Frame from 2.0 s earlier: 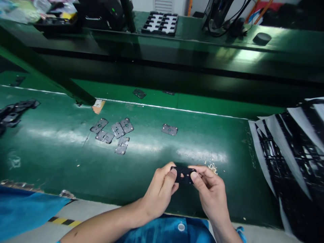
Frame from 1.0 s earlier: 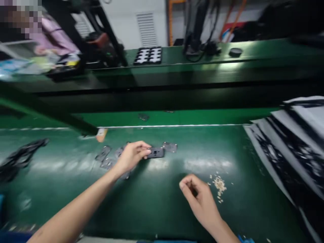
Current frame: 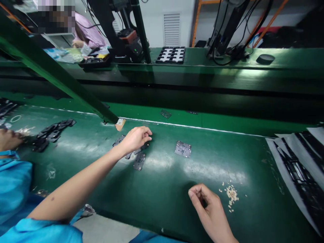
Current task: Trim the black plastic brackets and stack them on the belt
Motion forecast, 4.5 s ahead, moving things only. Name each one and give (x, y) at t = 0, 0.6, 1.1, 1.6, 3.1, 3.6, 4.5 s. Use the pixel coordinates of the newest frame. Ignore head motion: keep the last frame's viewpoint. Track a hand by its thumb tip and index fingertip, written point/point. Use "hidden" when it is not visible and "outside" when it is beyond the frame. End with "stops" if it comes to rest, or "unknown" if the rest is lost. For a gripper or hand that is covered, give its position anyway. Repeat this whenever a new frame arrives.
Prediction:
black plastic bracket: (192, 112) (192, 112) (192, 112) (192, 112) hidden (222, 194) (255, 224)
black plastic bracket: (166, 114) (166, 114) (166, 114) (166, 114) (176, 121) (167, 137) (168, 138)
left hand: (152, 138)/(153, 137) (176, 143)/(178, 147) (175, 143)/(176, 148) (172, 154)/(175, 151) (175, 125)/(176, 121) (170, 135)/(167, 133) (218, 241)/(220, 206)
right hand: (190, 191)/(191, 200) (188, 152)/(184, 150) (188, 154)/(185, 151) (189, 156)/(186, 151) unknown

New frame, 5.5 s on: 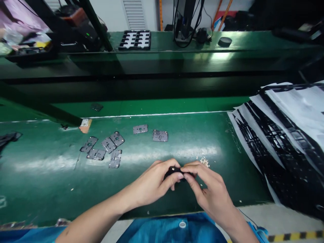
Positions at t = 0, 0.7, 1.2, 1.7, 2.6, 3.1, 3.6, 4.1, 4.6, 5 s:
black plastic bracket: (175, 172) (181, 174) (182, 176) (182, 171) (186, 168) (189, 163) (191, 161) (184, 163) stops
left hand: (184, 177)/(181, 180) (184, 173)/(184, 186) (185, 173)/(185, 189) (186, 169)/(185, 182) (189, 165)/(186, 178) (190, 162)/(189, 173) (190, 161)/(191, 169) (180, 156)/(179, 170) stops
right hand: (188, 174)/(182, 174) (197, 177)/(192, 174) (200, 178)/(193, 177) (201, 175)/(196, 175) (201, 171)/(195, 175) (206, 165)/(205, 160) (200, 165)/(194, 164) (196, 168)/(189, 163) stops

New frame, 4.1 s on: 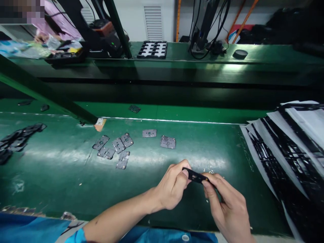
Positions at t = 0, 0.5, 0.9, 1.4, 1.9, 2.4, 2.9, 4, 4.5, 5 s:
black plastic bracket: (195, 176) (196, 177) (195, 177) (196, 177) (195, 178) (196, 179) (205, 172) (206, 179) (205, 182) (203, 185)
left hand: (189, 167)/(187, 181) (188, 171)/(186, 182) (188, 169)/(186, 182) (188, 171)/(185, 182) (188, 170)/(185, 183) (189, 172)/(186, 183) (196, 175)/(197, 179) (201, 178)/(199, 196) (198, 183)/(195, 201) (197, 185)/(195, 204)
right hand: (205, 182)/(198, 176) (205, 182)/(198, 175) (205, 184)/(199, 177) (206, 184)/(200, 180) (207, 187)/(201, 185) (207, 185)/(201, 180) (219, 176)/(211, 166) (216, 179)/(212, 173) (217, 180)/(209, 176) (215, 180)/(207, 180)

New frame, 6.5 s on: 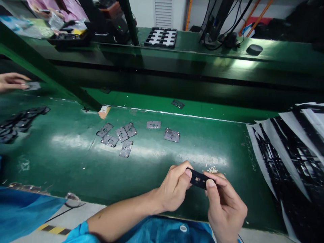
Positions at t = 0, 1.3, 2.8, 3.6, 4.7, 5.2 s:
black plastic bracket: (200, 180) (190, 176) (170, 135) (173, 136) stops
black plastic bracket: (153, 125) (153, 125) (187, 161) (194, 166) (201, 179) (202, 183)
left hand: (191, 168)/(189, 182) (182, 167)/(180, 181) (164, 138)/(164, 140) (204, 174)/(193, 175) (205, 184)/(194, 190) (206, 187)/(194, 194)
right hand: (207, 182)/(204, 176) (197, 170)/(191, 170) (192, 164)/(188, 162) (207, 175)/(207, 173) (215, 183)/(218, 181) (218, 186)/(218, 183)

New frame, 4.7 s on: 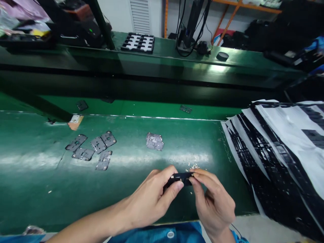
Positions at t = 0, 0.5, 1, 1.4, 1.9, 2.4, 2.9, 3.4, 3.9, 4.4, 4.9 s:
left hand: (182, 183)/(172, 192) (183, 186)/(173, 196) (182, 187)/(172, 198) (182, 186)/(172, 197) (178, 176)/(168, 185) (183, 180)/(177, 186) (182, 188)/(179, 194) (181, 186)/(182, 193) (180, 186)/(180, 193) (183, 187)/(182, 195) (182, 189)/(181, 196)
right hand: (193, 181)/(192, 178) (195, 183)/(192, 180) (196, 184)/(193, 183) (196, 181)/(191, 183) (204, 177)/(201, 185) (196, 176)/(191, 174) (189, 180)/(179, 182) stops

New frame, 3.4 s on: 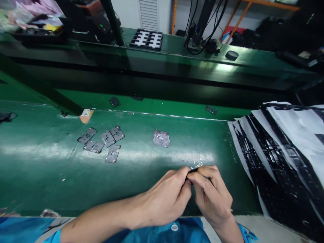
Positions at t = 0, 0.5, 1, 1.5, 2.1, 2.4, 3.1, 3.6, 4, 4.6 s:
black plastic bracket: (191, 173) (191, 172) (194, 173) (193, 175) (193, 175) (193, 174) (191, 174) (194, 176) (193, 176) (195, 179)
left hand: (190, 182)/(191, 188) (189, 182)/(189, 189) (192, 183)/(192, 191) (191, 185)/(191, 191) (191, 184)/(190, 191) (190, 184)/(189, 191) (189, 185)/(187, 192) (190, 185)/(192, 193) (191, 187)/(191, 193) (184, 170)/(181, 185)
right hand: (195, 177)/(188, 177) (195, 177)/(187, 179) (198, 178)/(190, 180) (196, 178)/(188, 179) (198, 178)/(191, 181) (197, 178)/(190, 179) (196, 179)/(188, 182) (198, 179)/(190, 180) (197, 182)/(188, 181) (198, 181)/(195, 190)

